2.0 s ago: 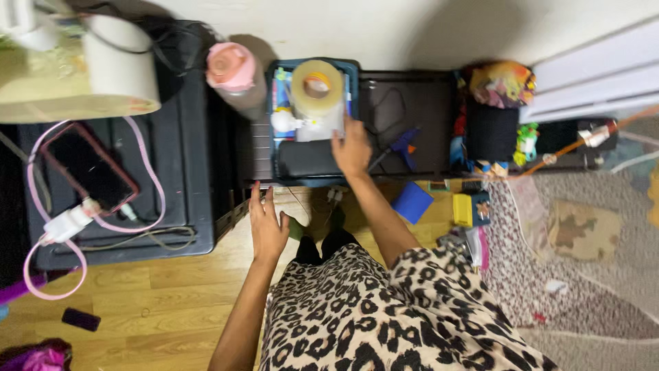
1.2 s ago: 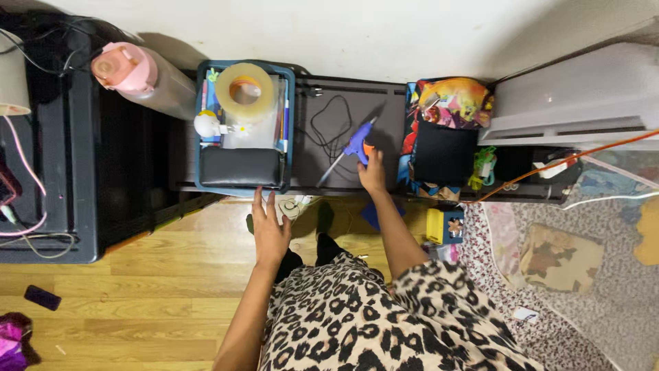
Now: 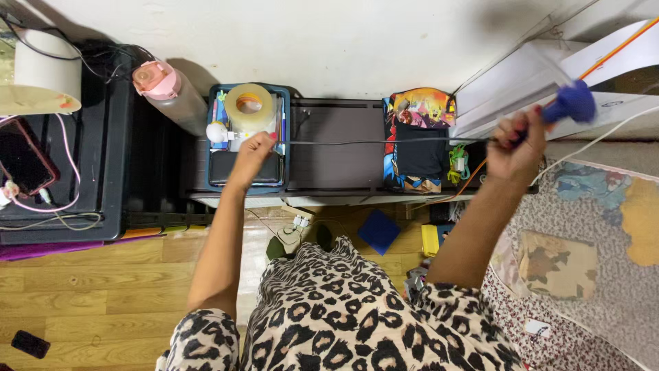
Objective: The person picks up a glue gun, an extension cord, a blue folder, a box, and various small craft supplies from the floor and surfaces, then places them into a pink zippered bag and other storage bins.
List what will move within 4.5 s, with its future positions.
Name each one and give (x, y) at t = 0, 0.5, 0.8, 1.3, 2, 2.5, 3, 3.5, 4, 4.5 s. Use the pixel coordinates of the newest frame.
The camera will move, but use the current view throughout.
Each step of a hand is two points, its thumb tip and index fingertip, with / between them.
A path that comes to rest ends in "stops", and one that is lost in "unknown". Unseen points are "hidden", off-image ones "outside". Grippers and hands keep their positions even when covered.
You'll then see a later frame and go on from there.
blue glue gun: (569, 104) (354, 125) (317, 180) (309, 202) (324, 191) (359, 151) (346, 147) (344, 142) (371, 95) (316, 198)
left hand: (272, 137)/(271, 151) (348, 138)/(335, 140) (350, 123)/(333, 123) (317, 74)/(304, 78) (299, 71)/(285, 82) (304, 165)/(301, 165) (302, 156)/(286, 159) (330, 146)/(329, 153) (315, 182)/(310, 196) (324, 112)/(317, 119)
right hand: (530, 110)/(532, 108) (354, 158)/(350, 150) (343, 178)/(334, 187) (343, 204)/(333, 204) (342, 197)/(336, 195) (367, 172)/(367, 149) (356, 159)/(359, 143) (366, 162)/(353, 157) (375, 121)/(378, 120) (342, 204)/(342, 193)

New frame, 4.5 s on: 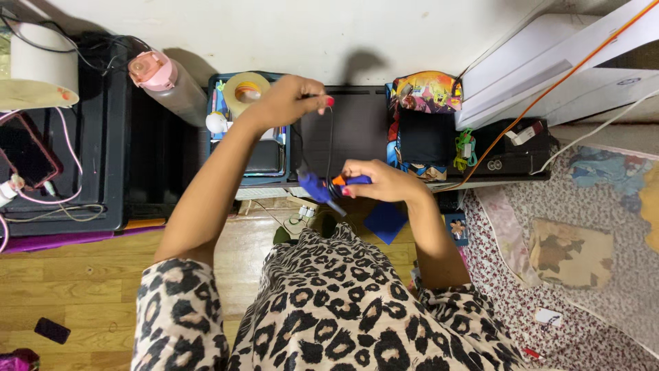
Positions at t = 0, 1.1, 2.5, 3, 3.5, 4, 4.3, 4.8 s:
blue glue gun: (320, 189) (351, 121) (352, 128) (347, 88) (344, 135) (353, 136) (327, 138) (257, 146)
left hand: (326, 101)/(319, 110) (337, 139)/(341, 145) (324, 144)/(315, 159) (342, 161)/(343, 168) (337, 168)/(331, 176) (344, 157)/(352, 157) (323, 181)/(330, 173) (258, 163)/(263, 164)
right hand: (347, 194)/(347, 183) (382, 141)/(382, 139) (370, 143)/(376, 137) (373, 113)/(375, 118) (360, 148)/(367, 143) (383, 151)/(382, 145) (345, 158)/(344, 155) (271, 170)/(269, 166)

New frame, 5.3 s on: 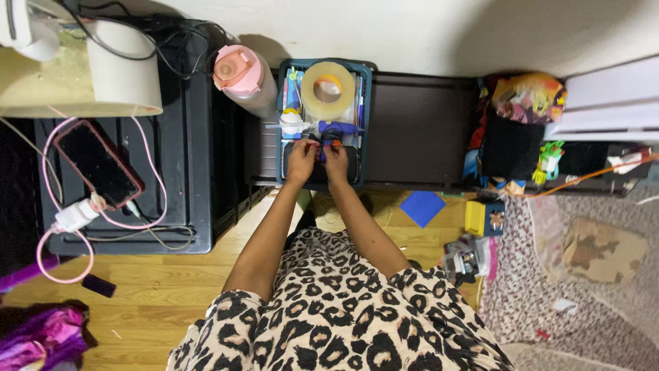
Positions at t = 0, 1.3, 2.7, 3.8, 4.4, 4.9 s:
blue glue gun: (331, 131) (363, 154) stops
beige power strip with orange cord: (348, 182) (348, 182) (348, 182) (374, 231) (401, 240) (406, 236)
white charger with cream cable: (357, 197) (357, 197) (357, 197) (393, 267) (435, 329) (454, 337)
white charger with green cable: (345, 189) (345, 189) (345, 189) (377, 248) (401, 260) (411, 258)
left hand: (314, 146)/(315, 144) (337, 297)/(337, 291) (374, 229)/(363, 220) (399, 271)/(390, 258) (440, 341)/(425, 316) (460, 354)/(442, 337)
right hand: (325, 141)/(327, 140) (423, 273)/(421, 270) (391, 224)/(395, 215) (386, 259)/(393, 248) (437, 326)/(438, 307) (454, 339)/(452, 315)

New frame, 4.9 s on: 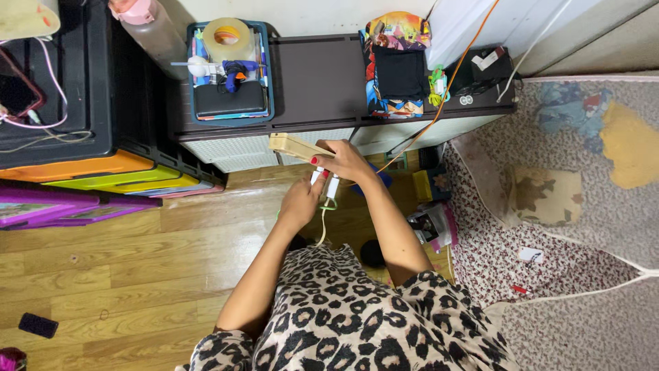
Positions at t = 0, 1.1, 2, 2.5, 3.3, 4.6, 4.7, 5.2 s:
beige power strip with orange cord: (301, 148) (288, 37) hidden hidden (353, 62) (347, 43) stops
white charger with cream cable: (333, 188) (226, 29) (283, 23) outside outside outside outside outside
white charger with green cable: (316, 177) (258, 98) (266, 74) outside outside (266, 4) (250, 6) (307, 55)
left hand: (322, 175)/(318, 184) (280, 117)/(282, 122) (270, 98)/(283, 85) outside (300, 10)/(287, 4) outside/(281, 1) outside/(269, 6) (318, 43)/(325, 53)
right hand: (312, 160)/(318, 156) (290, 49)/(294, 52) unknown

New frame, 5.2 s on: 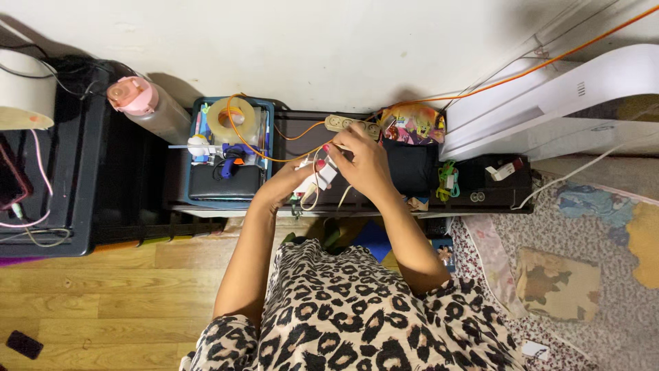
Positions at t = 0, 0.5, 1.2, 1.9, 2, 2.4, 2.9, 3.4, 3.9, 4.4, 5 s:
white charger with cream cable: (324, 173) (310, 177) (294, 162) (305, 170) (293, 152) (299, 172) (300, 176) (304, 128) (320, 157) (312, 140) (316, 125)
white charger with green cable: (305, 177) (287, 180) (268, 160) (276, 167) (267, 150) (286, 165) (285, 168) (283, 122) (300, 145) (298, 134) (300, 120)
left hand: (318, 163)/(327, 164) (299, 162)/(313, 178) (285, 178)/(291, 168) (292, 191)/(290, 171) (292, 175)/(286, 157) (300, 188)/(296, 165) (300, 192)/(300, 175) (304, 146)/(292, 127) (312, 173)/(313, 146) (312, 159)/(306, 130) (318, 144)/(306, 123)
right hand: (332, 148)/(337, 146) (320, 158)/(327, 164) (302, 167)/(302, 167) (300, 161)/(298, 158) (301, 174)/(301, 173) (317, 164)/(318, 165) (319, 155)/(319, 160) (312, 153)/(317, 154) (324, 132)/(323, 132) (335, 155)/(338, 157) (330, 156)/(331, 154)

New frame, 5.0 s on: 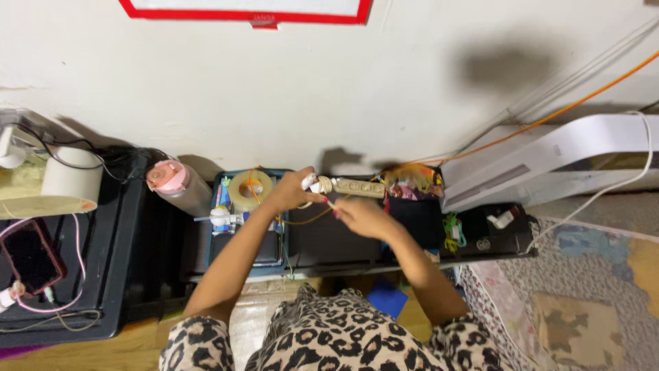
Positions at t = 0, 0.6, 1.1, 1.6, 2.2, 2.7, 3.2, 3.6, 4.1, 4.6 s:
white charger with cream cable: (322, 184) (333, 198) (339, 183) (364, 198) (428, 313) outside outside outside outside hidden
white charger with green cable: (308, 181) (312, 190) (317, 182) (350, 207) (419, 324) outside outside outside (428, 359) (420, 357)
left hand: (325, 201)/(313, 183) (328, 215)/(326, 194) (337, 193)/(330, 178) (363, 216)/(360, 189) (414, 331)/(439, 308) outside outside outside (433, 369)/(426, 363) (424, 367)/(417, 358)
right hand: (337, 212)/(337, 211) (335, 181)/(332, 185) (347, 192)/(341, 183) (354, 202)/(358, 191) (422, 311)/(427, 304) outside outside outside outside outside

